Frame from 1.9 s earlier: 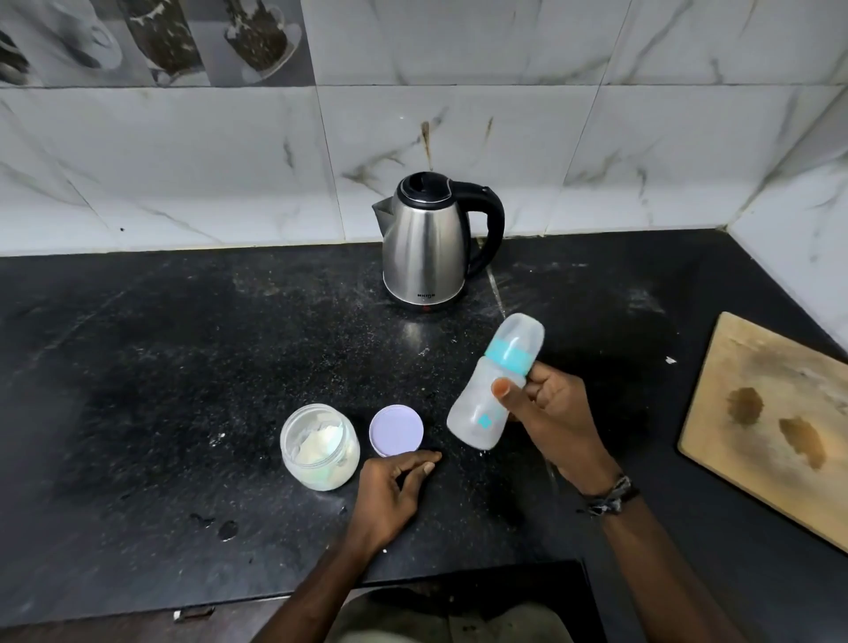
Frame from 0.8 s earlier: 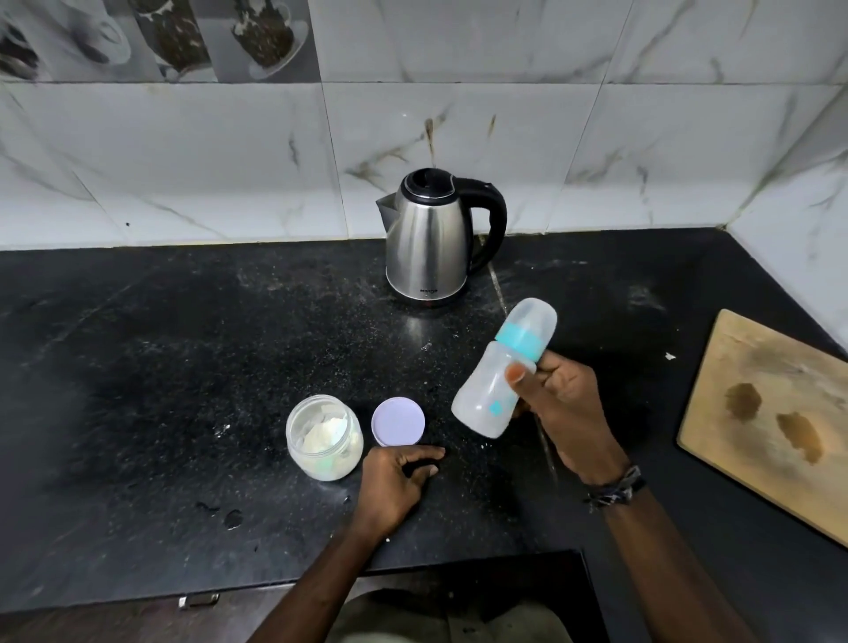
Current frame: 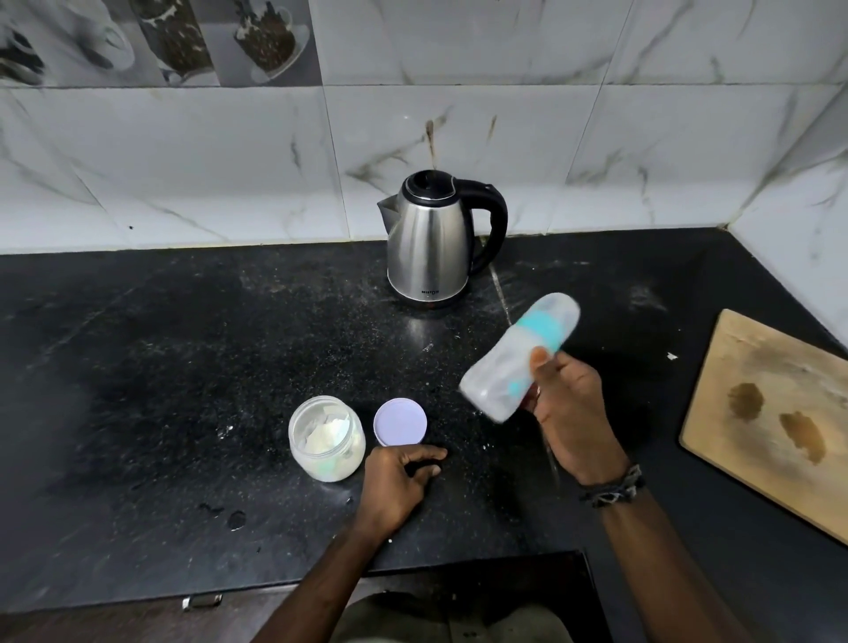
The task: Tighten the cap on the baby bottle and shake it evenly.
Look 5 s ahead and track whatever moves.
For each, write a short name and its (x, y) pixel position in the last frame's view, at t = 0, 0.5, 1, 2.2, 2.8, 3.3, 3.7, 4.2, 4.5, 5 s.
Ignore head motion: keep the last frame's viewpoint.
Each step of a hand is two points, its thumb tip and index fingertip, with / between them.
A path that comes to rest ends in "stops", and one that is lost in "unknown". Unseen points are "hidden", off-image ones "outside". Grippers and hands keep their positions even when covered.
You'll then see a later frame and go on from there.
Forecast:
baby bottle with turquoise collar: (519, 358) (543, 347) (516, 368) (547, 355) (541, 348) (544, 351) (530, 354) (540, 348) (547, 344) (527, 358)
right hand: (537, 355)/(508, 347) (565, 342)/(521, 335) (533, 360)/(504, 353) (568, 346)/(532, 340) (555, 351)/(525, 340) (562, 342)/(529, 340) (549, 354)/(520, 343) (564, 347)/(523, 339) (569, 343)/(528, 336) (550, 353)/(513, 346)

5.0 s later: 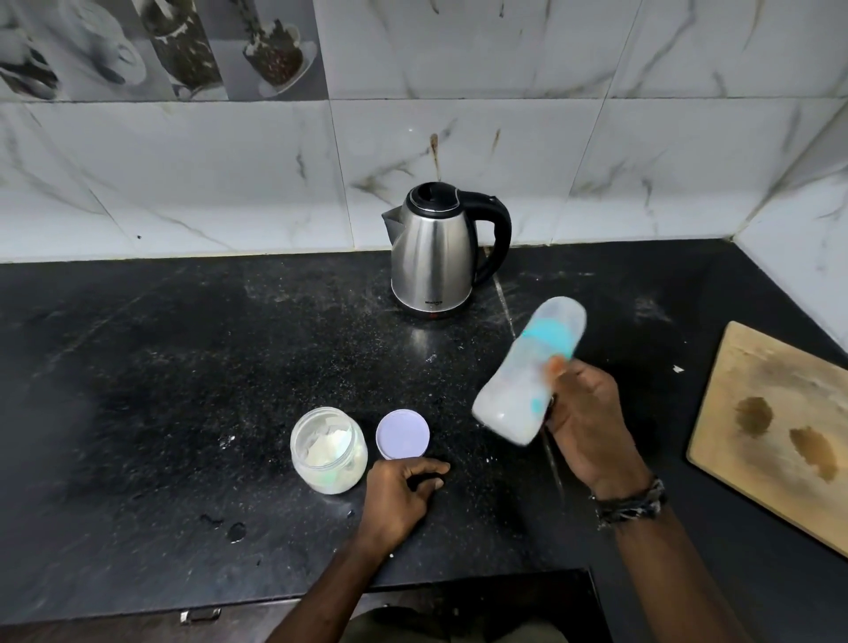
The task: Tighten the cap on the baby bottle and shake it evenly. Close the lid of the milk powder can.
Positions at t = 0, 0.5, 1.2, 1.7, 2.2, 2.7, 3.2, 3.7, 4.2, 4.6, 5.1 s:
baby bottle with turquoise collar: (530, 371) (497, 395) (522, 374) (502, 346) (473, 307) (464, 315) stops
clear milk powder jar: (330, 452) (330, 452) (330, 452) (330, 452) (330, 452) (330, 452) (330, 452) (330, 452) (330, 452) (326, 453) (348, 458)
round lavender lid: (403, 435) (403, 435) (403, 435) (403, 435) (403, 435) (403, 435) (403, 435) (401, 433) (401, 396) (348, 404) (352, 430)
left hand: (435, 481)/(445, 466) (435, 480)/(445, 465) (435, 478)/(445, 463) (434, 478)/(445, 464) (435, 479)/(444, 464) (435, 478)/(445, 462) (432, 469)/(441, 461) (390, 501)/(386, 498) (349, 491)/(287, 476) (367, 486)/(296, 426) (374, 481)/(329, 423)
right hand: (553, 367)/(515, 358) (504, 391)/(494, 378) (544, 370)/(509, 363) (488, 364)/(501, 339) (456, 322)/(476, 298) (452, 333)/(471, 312) (468, 341)/(497, 313) (379, 462)/(395, 405) (377, 419)/(369, 360) (338, 442)/(369, 427) (364, 467)/(311, 417)

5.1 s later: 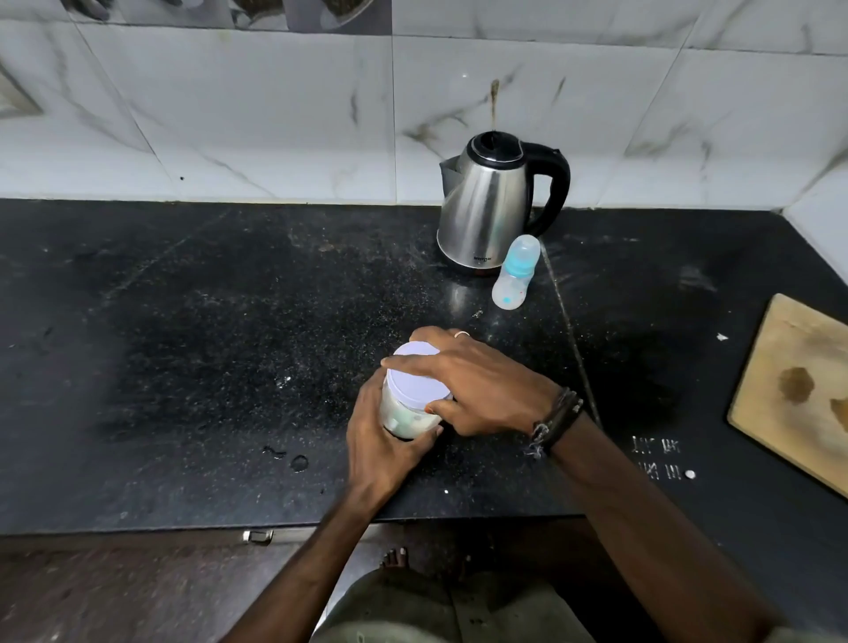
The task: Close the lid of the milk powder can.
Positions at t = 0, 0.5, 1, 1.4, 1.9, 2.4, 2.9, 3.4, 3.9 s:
clear milk powder jar: (412, 400) (433, 398) (440, 395) (447, 398) (452, 405) (449, 405) (440, 390) (451, 321) (459, 281)
round lavender lid: (419, 374) (440, 371) (450, 368) (459, 373) (465, 386) (459, 385) (449, 368) (451, 301) (458, 262)
left hand: (440, 422)/(391, 368) (465, 422)/(415, 367) (469, 419)/(416, 359) (475, 421)/(422, 362) (481, 425)/(432, 366) (475, 431)/(429, 371) (465, 414)/(414, 362) (482, 347)/(432, 297) (484, 307)/(437, 262)
right hand: (434, 408)/(384, 358) (412, 365)/(462, 350) (466, 403)/(418, 336) (440, 343)/(493, 357) (467, 416)/(445, 346) (452, 423)/(463, 357) (437, 395)/(456, 336) (509, 347)/(505, 352) (521, 340)/(514, 346)

